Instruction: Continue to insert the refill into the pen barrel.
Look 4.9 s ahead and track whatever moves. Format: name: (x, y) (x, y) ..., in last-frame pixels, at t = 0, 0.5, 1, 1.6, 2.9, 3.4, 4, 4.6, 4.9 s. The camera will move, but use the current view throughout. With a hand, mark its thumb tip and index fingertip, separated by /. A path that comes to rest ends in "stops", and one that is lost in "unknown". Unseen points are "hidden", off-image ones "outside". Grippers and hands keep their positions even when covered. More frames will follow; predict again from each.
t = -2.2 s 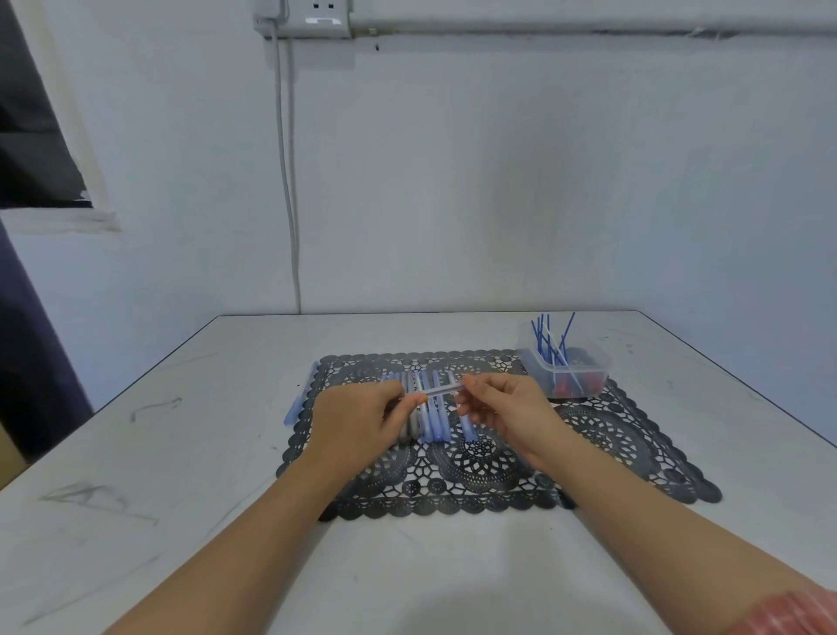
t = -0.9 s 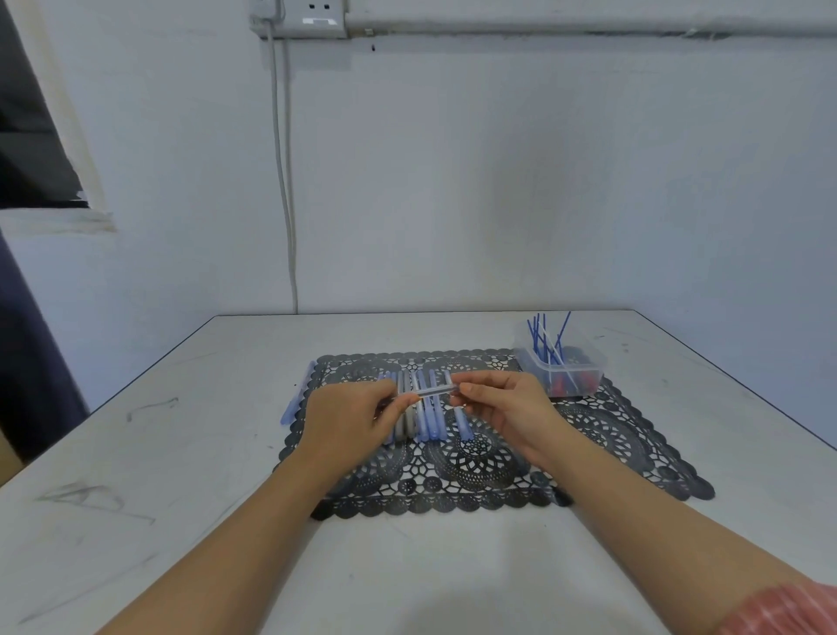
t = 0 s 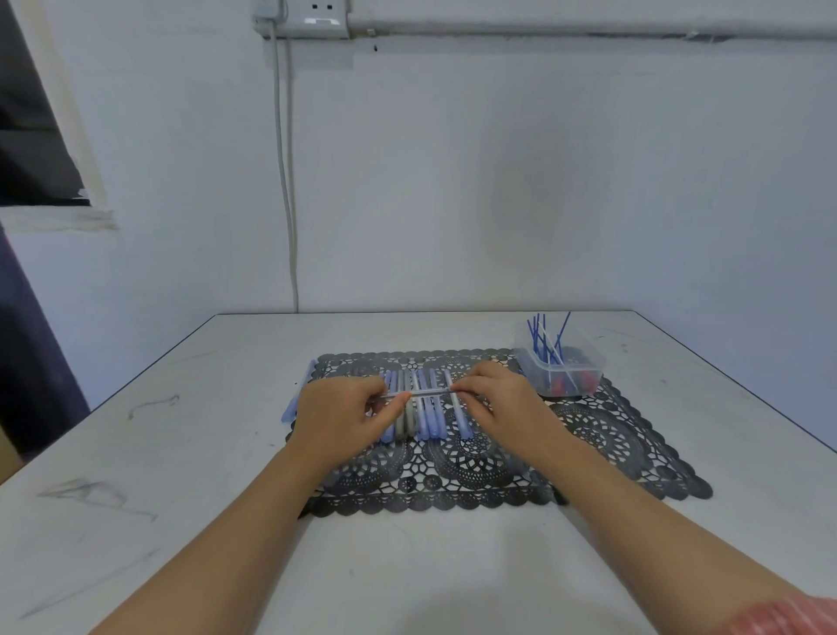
right hand: (461, 393)/(453, 388) (459, 395)/(448, 393) (455, 388)/(445, 382) (508, 365)/(487, 340) (489, 413)/(461, 394) (496, 378)/(468, 363) (460, 397)/(438, 383) (471, 389)/(462, 382) (494, 405)/(469, 388)

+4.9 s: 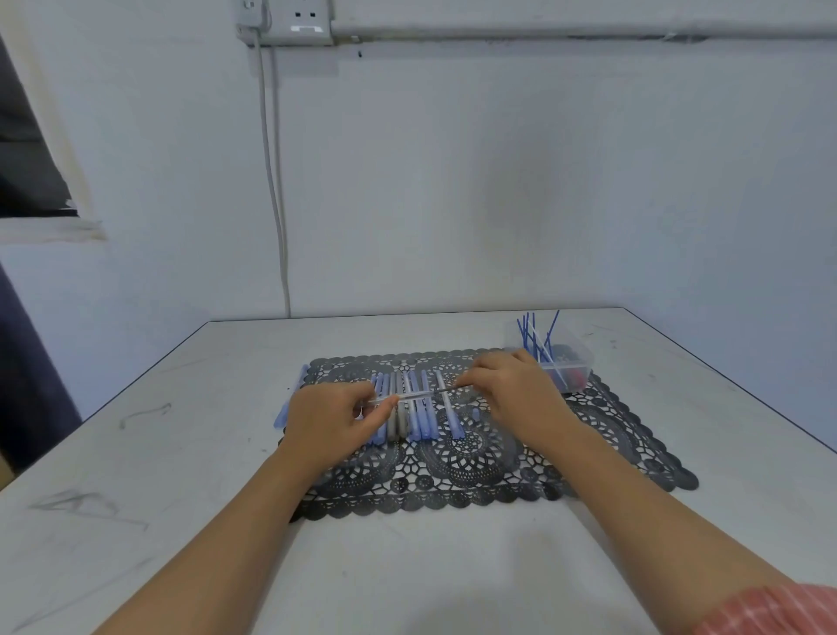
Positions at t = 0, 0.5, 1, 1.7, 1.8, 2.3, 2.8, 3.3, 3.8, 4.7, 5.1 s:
thin dark blue pen refill: (449, 388) (464, 386) hidden hidden hidden hidden hidden (542, 414) (542, 414) (542, 414) hidden
thin blue pen refill: hidden hidden hidden hidden hidden hidden hidden hidden hidden (515, 288) (488, 323)
left hand: (395, 396)/(360, 420) (395, 397)/(363, 422) (395, 397)/(364, 422) (395, 398)/(364, 422) (395, 397)/(365, 421) (395, 398)/(367, 421) (396, 400)/(367, 423) (396, 401)/(366, 426) (389, 393)/(372, 411) (384, 395)/(372, 383) (384, 404)/(374, 398)
right hand: (484, 404)/(459, 388) (498, 382)/(481, 378) (527, 390)/(507, 401) (523, 381)/(500, 386) (517, 384)/(502, 384) (534, 401)/(518, 385) (540, 401)/(532, 395) (530, 357)/(523, 359) (541, 341)/(541, 340) (530, 299)/(517, 289) (496, 334)/(478, 321)

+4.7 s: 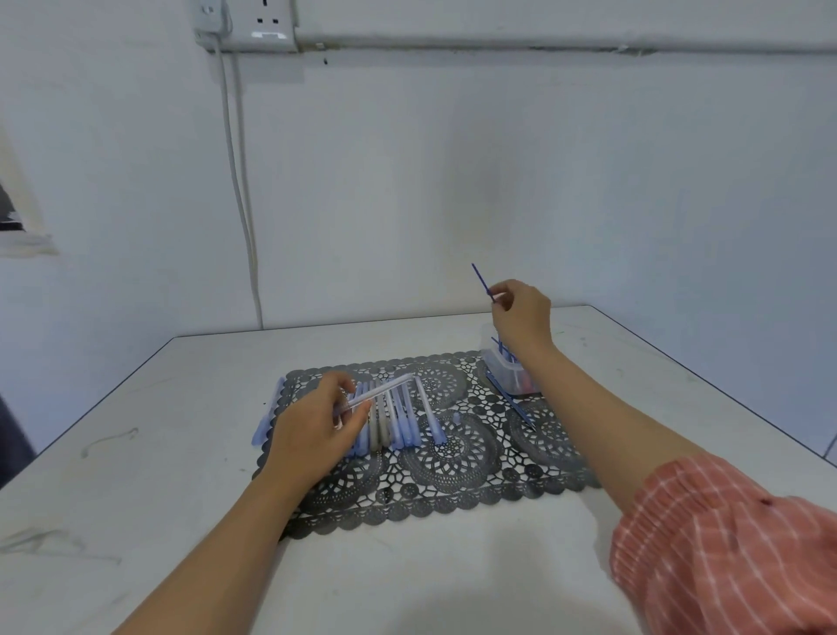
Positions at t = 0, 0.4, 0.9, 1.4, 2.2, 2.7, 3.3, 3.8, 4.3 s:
thin blue pen refill: (489, 292) (466, 329) (456, 378) (441, 367) hidden hidden (446, 382) (426, 390) (397, 392)
left hand: (366, 405)/(353, 395) (366, 414)/(355, 409) (362, 413)/(354, 408) (367, 407)/(357, 405) (369, 411)/(358, 407) (372, 412)/(361, 409) (375, 411)/(365, 406) (376, 411)/(369, 402) (374, 403)/(366, 394)
right hand: (504, 303)/(492, 293) (473, 339)/(456, 327) (461, 378)/(456, 369) (477, 383)/(449, 362) (470, 413)/(423, 372) (471, 407)/(421, 373) (447, 382)/(453, 372) (451, 389)/(447, 379) (465, 397)/(431, 382)

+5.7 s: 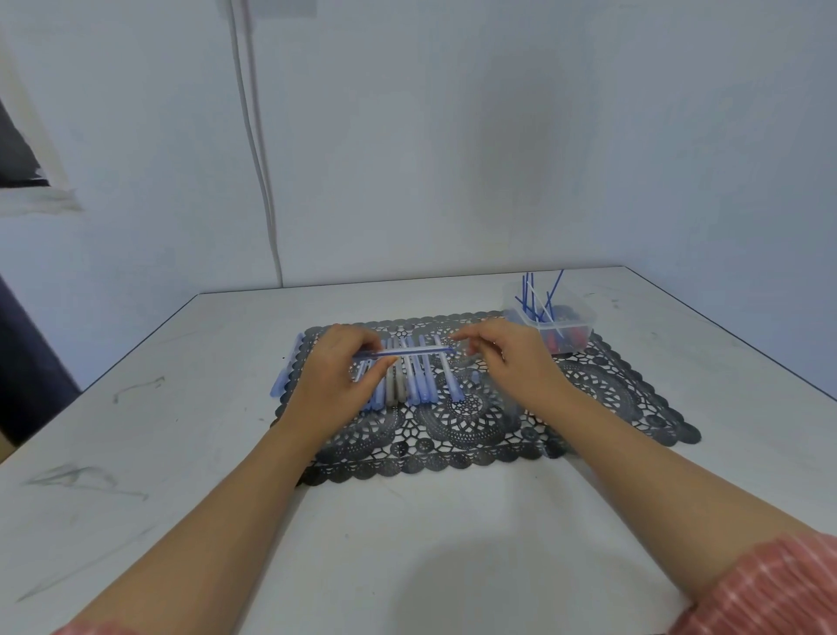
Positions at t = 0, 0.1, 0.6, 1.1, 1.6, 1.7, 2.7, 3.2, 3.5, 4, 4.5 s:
small blue pen tip: (475, 377) (475, 377) (470, 380) (454, 346) (450, 346) (451, 346) (452, 348) stops
left hand: (388, 359)/(380, 348) (385, 359)/(379, 350) (388, 363)/(381, 355) (387, 362)/(379, 355) (392, 364)/(384, 355) (393, 363)/(384, 355) (395, 363)/(388, 356) (394, 362)/(390, 354) (397, 363)/(390, 355) (395, 359)/(393, 355) (394, 361)/(384, 388)
right hand: (480, 337)/(453, 331) (475, 347)/(456, 342) (468, 373)/(463, 371) (456, 346)/(449, 334) (454, 346)/(446, 335) (455, 347)/(446, 335) (455, 346)/(445, 335) (455, 349)/(448, 336) (453, 345)/(449, 348) (456, 344)/(456, 361) (455, 350)/(449, 341)

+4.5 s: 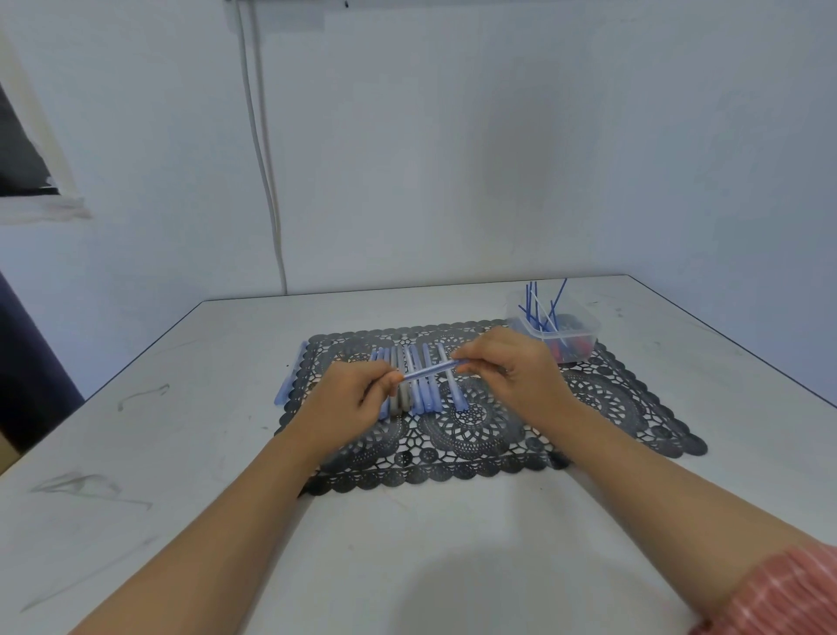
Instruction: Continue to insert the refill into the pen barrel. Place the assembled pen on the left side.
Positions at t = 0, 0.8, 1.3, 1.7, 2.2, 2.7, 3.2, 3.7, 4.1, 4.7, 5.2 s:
translucent blue pen barrel: (416, 373) (416, 368) (423, 355) (418, 361) (417, 363) (420, 358) (421, 359) (423, 359) (421, 360) (333, 327) (272, 352)
small blue pen tip: (460, 361) (464, 350) (466, 342) (466, 345) (465, 348) (465, 352) hidden hidden hidden hidden hidden
left hand: (398, 371)/(388, 397) (404, 372)/(395, 371) (403, 361)/(401, 353) (405, 363)/(400, 353) (402, 363)/(398, 352) (402, 361)/(396, 350) (399, 358)/(393, 346) (400, 356)/(395, 349) (397, 357)/(391, 349) (329, 341)/(321, 330) (279, 361)/(271, 358)
right hand: (460, 360)/(454, 350) (454, 352)/(468, 381) (457, 348)/(450, 338) (459, 348)/(459, 362) (454, 354)/(460, 372) (458, 353)/(451, 345) (457, 350)/(454, 355) (460, 350)/(470, 375) (451, 352)/(472, 382) (447, 379)/(438, 372) (454, 392)/(454, 396)

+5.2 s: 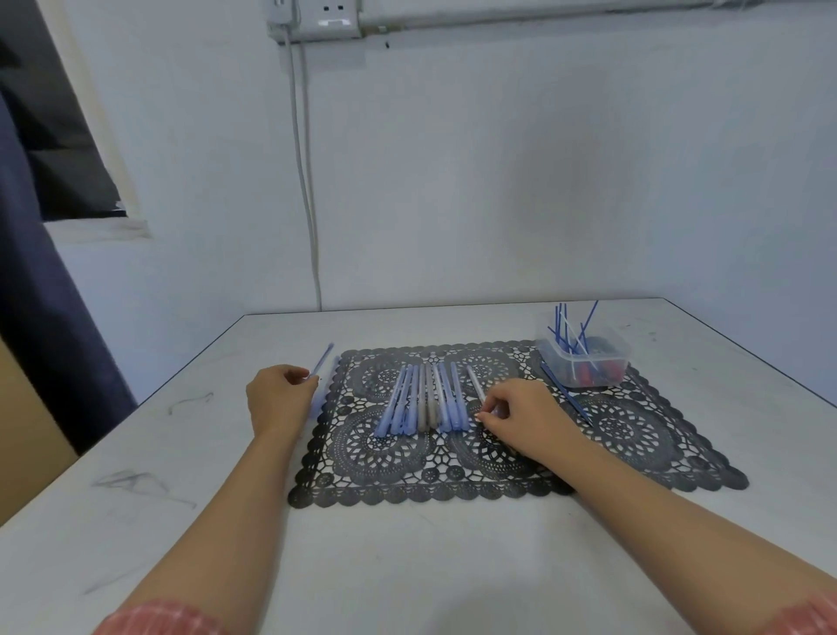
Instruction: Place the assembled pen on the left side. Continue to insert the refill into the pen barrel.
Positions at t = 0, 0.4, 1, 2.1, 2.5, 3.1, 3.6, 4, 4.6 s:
whitish pen with blue cap: (480, 395) (481, 394) (498, 381) (447, 386) (456, 390) (457, 395) (451, 391) stops
left hand: (314, 374)/(306, 371) (315, 382)/(316, 383) (319, 372)/(313, 370) (449, 392)/(436, 409) (458, 392)/(441, 411) (455, 396)/(442, 408) (450, 389)/(435, 401) (448, 388)/(435, 398) (448, 389)/(434, 395)
right hand: (481, 411)/(481, 415) (483, 412)/(482, 414) (502, 385)/(492, 367) (475, 378)/(462, 358) (479, 383)/(475, 379) (473, 394)/(461, 359) (478, 389)/(463, 376) (474, 393)/(465, 380) (495, 398)/(476, 391)

